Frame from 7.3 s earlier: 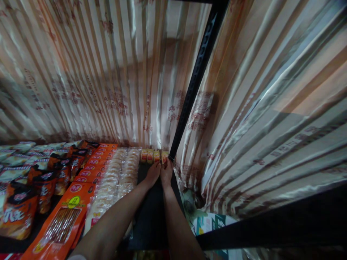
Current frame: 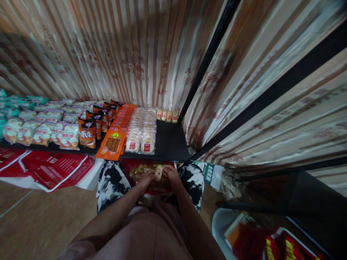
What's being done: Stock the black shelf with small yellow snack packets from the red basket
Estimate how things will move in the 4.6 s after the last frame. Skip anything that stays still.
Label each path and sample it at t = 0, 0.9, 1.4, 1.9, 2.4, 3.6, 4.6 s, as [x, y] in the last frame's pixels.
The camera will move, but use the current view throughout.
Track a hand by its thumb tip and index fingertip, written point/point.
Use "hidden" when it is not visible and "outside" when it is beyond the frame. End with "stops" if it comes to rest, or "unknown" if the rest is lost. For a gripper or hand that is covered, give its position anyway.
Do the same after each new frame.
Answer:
small yellow snack packet: [158, 173] [162, 169] [161, 165] [164, 161] [167, 156] [172, 150] [168, 140]
left hand: [158, 177]/[158, 174] [157, 169]/[161, 168] [157, 161]/[161, 162] [159, 152]/[163, 162] [161, 147]/[165, 158] [169, 152]/[169, 152] [166, 155]/[168, 146]
right hand: [162, 167]/[163, 168] [170, 170]/[169, 160] [168, 169]/[165, 162] [169, 166]/[168, 160] [172, 159]/[171, 158] [172, 151]/[175, 146] [169, 144]/[169, 140]

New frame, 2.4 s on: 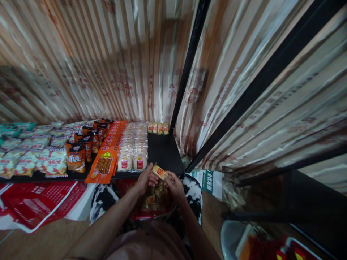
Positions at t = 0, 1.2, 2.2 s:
small yellow snack packet: [159, 173] [164, 164] [160, 154]
left hand: [152, 163]/[158, 175] [162, 167]/[161, 167] [160, 170]/[161, 160]
right hand: [165, 176]/[165, 174] [164, 166]/[167, 160] [161, 158]/[161, 154]

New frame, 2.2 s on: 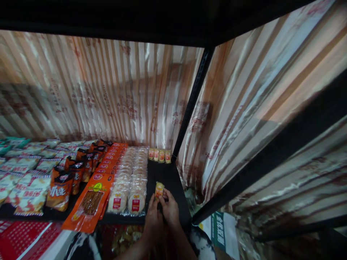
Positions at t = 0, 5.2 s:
small yellow snack packet: [159, 191] [150, 156]

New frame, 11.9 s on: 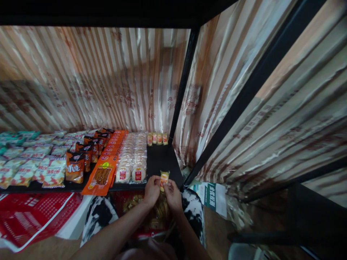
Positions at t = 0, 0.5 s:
small yellow snack packet: [164, 181] [162, 173]
right hand: [164, 183]/[164, 181] [164, 177]/[164, 173]

